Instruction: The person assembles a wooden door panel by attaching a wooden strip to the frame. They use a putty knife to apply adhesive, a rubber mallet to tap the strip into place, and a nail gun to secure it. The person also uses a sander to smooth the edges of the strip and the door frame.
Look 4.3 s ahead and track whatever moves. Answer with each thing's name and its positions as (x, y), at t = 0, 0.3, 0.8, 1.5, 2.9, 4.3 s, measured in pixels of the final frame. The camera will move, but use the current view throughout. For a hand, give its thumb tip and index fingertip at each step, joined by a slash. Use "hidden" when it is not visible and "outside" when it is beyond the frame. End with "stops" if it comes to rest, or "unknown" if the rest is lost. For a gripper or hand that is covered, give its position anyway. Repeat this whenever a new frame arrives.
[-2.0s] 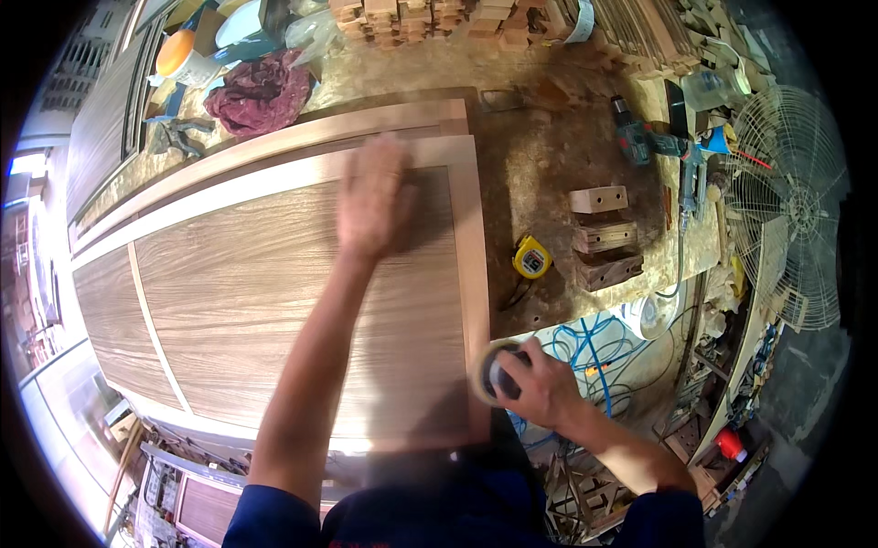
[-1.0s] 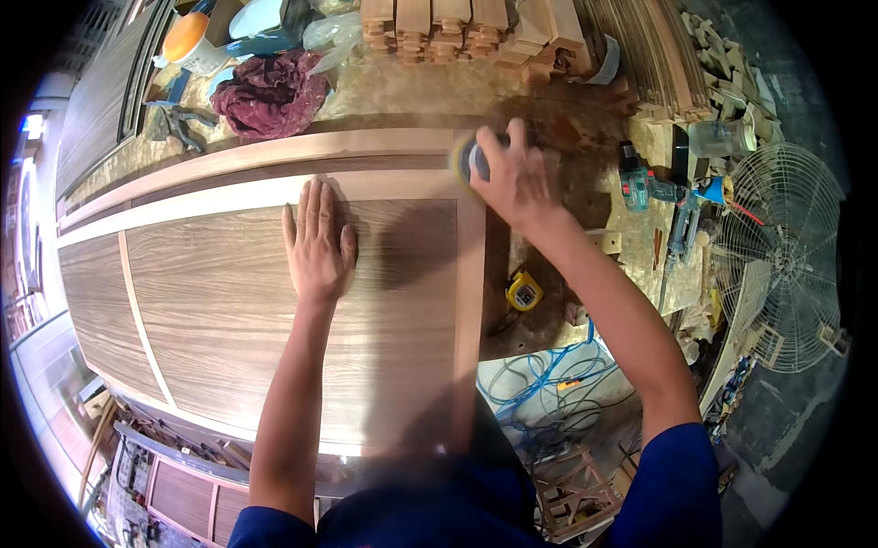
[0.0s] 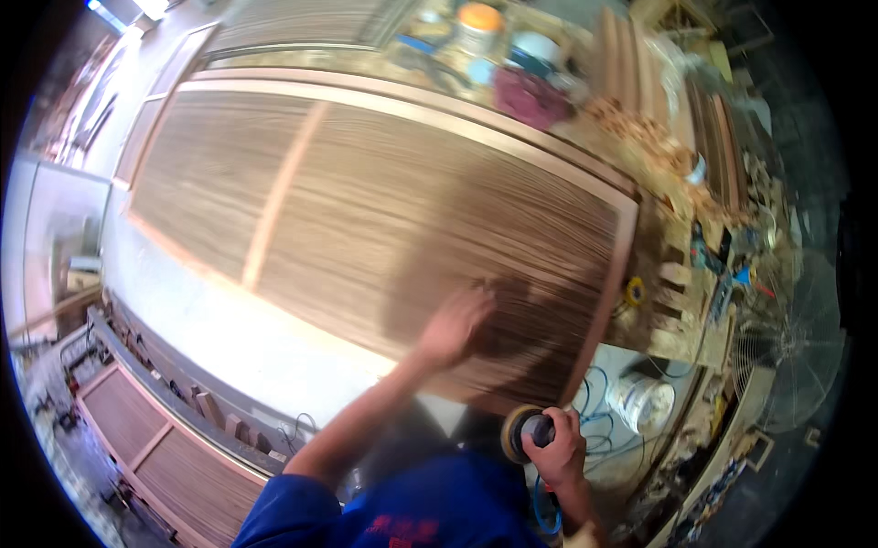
round pneumatic sander: (528, 433) (339, 396) (169, 233) (180, 95) (186, 79) (189, 82)
left hand: (473, 326)/(487, 302) (278, 354)/(278, 333) (167, 280)/(168, 269) (170, 132)/(174, 130) stops
right hand: (523, 437)/(543, 413) (342, 401)/(347, 372) (171, 235)/(171, 211) (180, 94)/(183, 84) (184, 83)/(186, 74) (188, 84)/(190, 75)

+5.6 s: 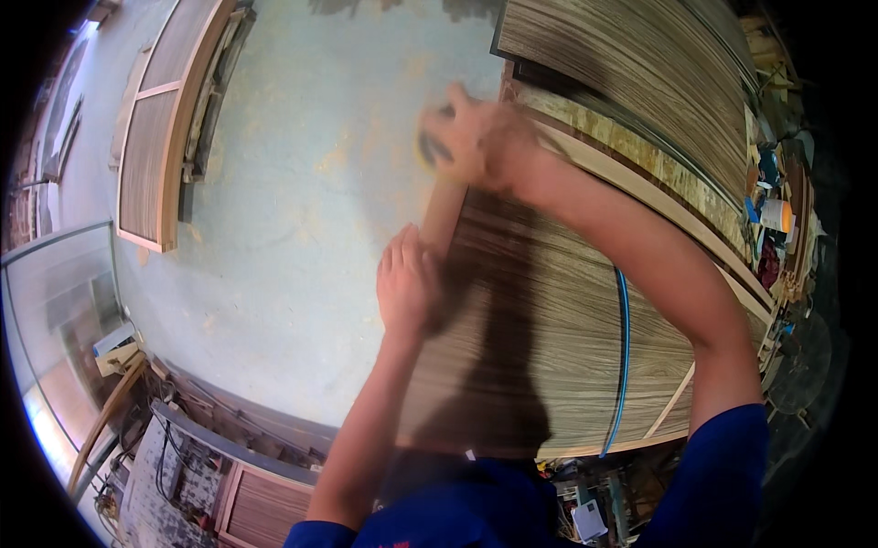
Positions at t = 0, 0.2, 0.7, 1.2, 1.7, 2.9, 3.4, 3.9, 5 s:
round pneumatic sander: (439, 144) (455, 122) (437, 166) (472, 99) (555, 141) (449, 147) (610, 340) (568, 478) (713, 462)
left hand: (425, 255)/(414, 228) (425, 253)/(414, 226) (425, 253)/(413, 227) (432, 253)/(418, 216) (458, 245)/(445, 192) (438, 299)/(423, 250) (474, 198)/(457, 144) (419, 350)/(400, 309) (705, 392)/(717, 377)
right hand: (442, 147)/(438, 124) (449, 136)/(446, 115) (446, 162)/(437, 140) (469, 109)/(469, 84) (538, 145)/(538, 112) (451, 139)/(448, 113) (616, 346)/(635, 324) (561, 480)/(578, 471) (713, 466)/(719, 457)

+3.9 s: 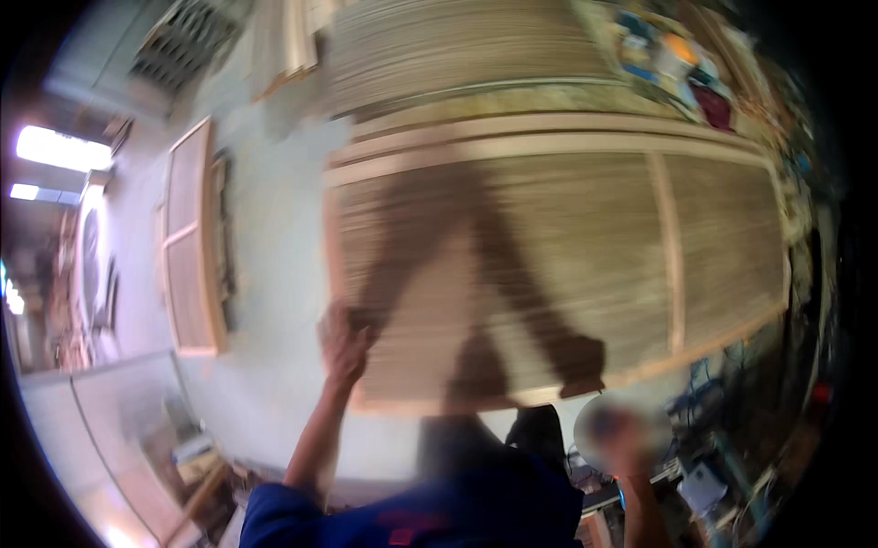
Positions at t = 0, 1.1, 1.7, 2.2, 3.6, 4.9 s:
round pneumatic sander: (604, 427) (810, 328) (792, 194) (802, 192) stops
wooden-handled putty knife: hidden hidden hidden hidden (780, 150) (754, 137)
left hand: (362, 331)/(337, 304) (738, 263)/(740, 239) (751, 224)/(746, 205) (754, 176)/(747, 161) (743, 167)/(735, 148) unknown
right hand: (595, 432)/(609, 414) (809, 335)/(809, 321) (792, 199)/(793, 188) (792, 193)/(792, 183) (785, 161)/(770, 137) (754, 146)/(753, 143)

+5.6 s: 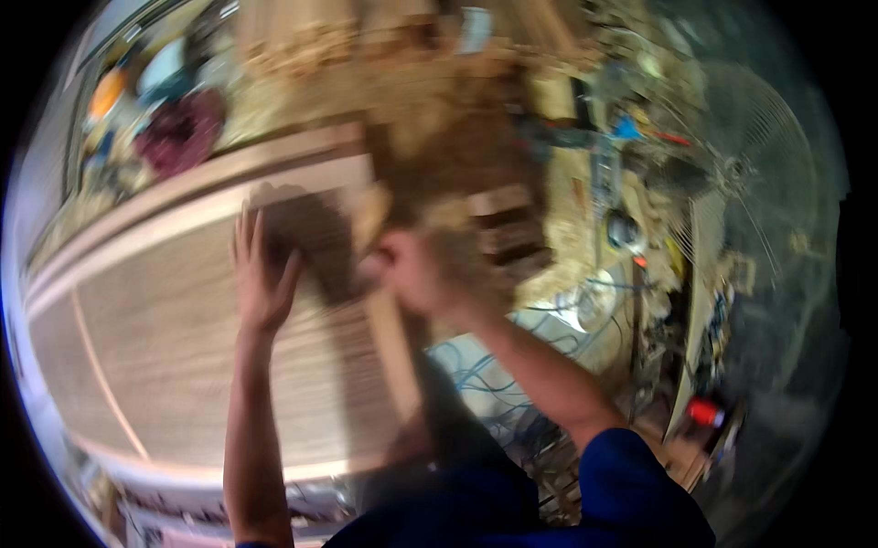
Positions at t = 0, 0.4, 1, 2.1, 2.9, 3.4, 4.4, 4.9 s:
wooden-handled putty knife: (368, 230) (369, 333) (331, 416) (232, 414) (340, 166) (361, 204) (402, 276) (164, 369)
pneumatic nail gun: (605, 171) (605, 171) (557, 230) (448, 254) (438, 264) stops
left hand: (302, 261)/(269, 215) (383, 359)/(379, 353) (354, 425)/(349, 427) (243, 430)/(242, 422) (269, 260)/(255, 216) (270, 243)/(257, 201) (195, 317)/(168, 287) (119, 356)/(102, 333)
right hand: (371, 260)/(381, 262) (564, 195)/(567, 196) (556, 263)/(568, 258) (440, 284)/(458, 281) (329, 182)/(340, 180) (318, 168)/(323, 163) (386, 277)/(390, 281) (158, 372)/(161, 371)

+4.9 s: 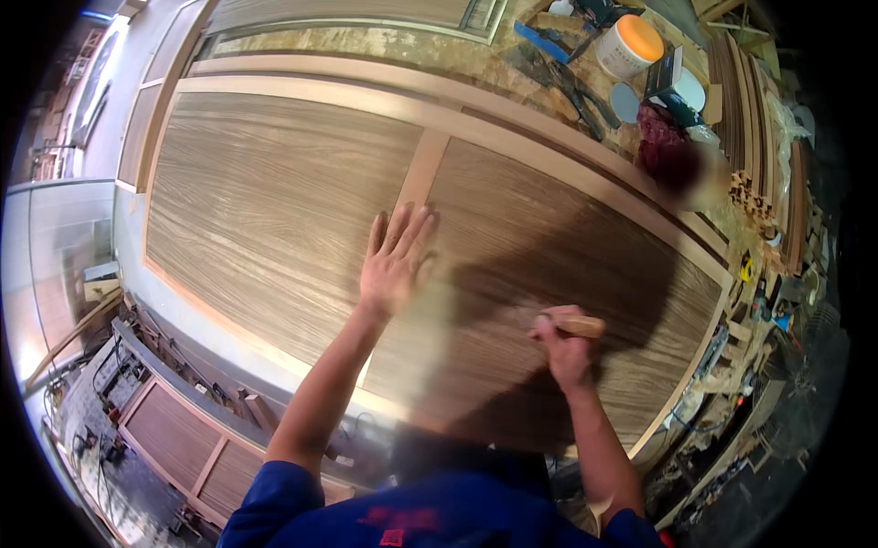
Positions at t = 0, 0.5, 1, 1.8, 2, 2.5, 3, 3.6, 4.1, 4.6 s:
wooden-handled putty knife: (568, 326) (415, 406) (537, 380) (707, 352) (701, 341) (702, 342) (702, 342) (702, 344) (700, 357) (605, 347)
pneumatic nail gun: (713, 348) (713, 348) (713, 348) (713, 348) (713, 348) (713, 348) (713, 348) (713, 348) (713, 348) (695, 333)
left hand: (433, 254)/(431, 214) (436, 237)/(430, 194) (433, 244)/(429, 205) (648, 271)/(664, 241) (652, 274)/(667, 244) unknown
right hand: (544, 322)/(549, 322) (408, 404)/(416, 405) (517, 381)/(521, 382) (701, 344)/(698, 351) (696, 331)/(696, 337) (698, 333)/(699, 339) (699, 333)/(697, 341) (700, 333)/(697, 338) (695, 351)/(693, 358) (677, 347)/(685, 342)

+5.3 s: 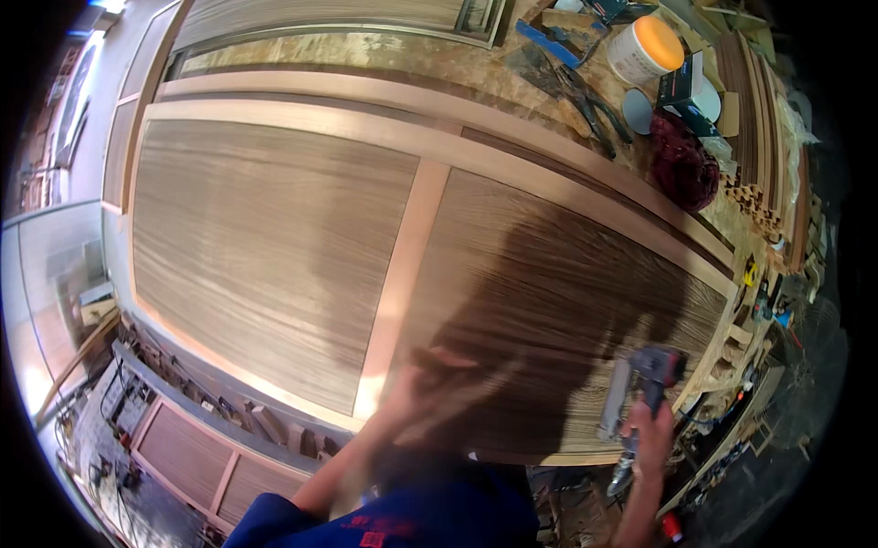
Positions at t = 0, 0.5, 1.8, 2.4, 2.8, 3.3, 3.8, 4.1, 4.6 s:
wooden-handled putty knife: (439, 362) (433, 334) (698, 286) (705, 291) (700, 297) (695, 292) (714, 303) (715, 305) hidden
pneumatic nail gun: (645, 384) (561, 437) (712, 366) (711, 348) (710, 348) (722, 348) hidden hidden hidden
dark-handled metal shears: (569, 93) (569, 93) (569, 93) (569, 93) (569, 93) (569, 93) (569, 93) (569, 93) (594, 92)
left hand: (461, 377)/(470, 368) (433, 354)/(443, 348) (701, 293)/(701, 289) (705, 288)/(707, 286) (697, 289)/(706, 288) (693, 290)/(702, 284) (701, 297)/(706, 289) (698, 293)/(700, 285) (706, 293)/(709, 287)
right hand: (645, 404)/(642, 402) (542, 458)/(545, 452) (685, 371)/(697, 366) (684, 358)/(696, 351) (683, 359)/(696, 350) (692, 359)/(703, 351) (730, 340)/(731, 340) (665, 234)/(666, 231) (615, 136)/(601, 127)

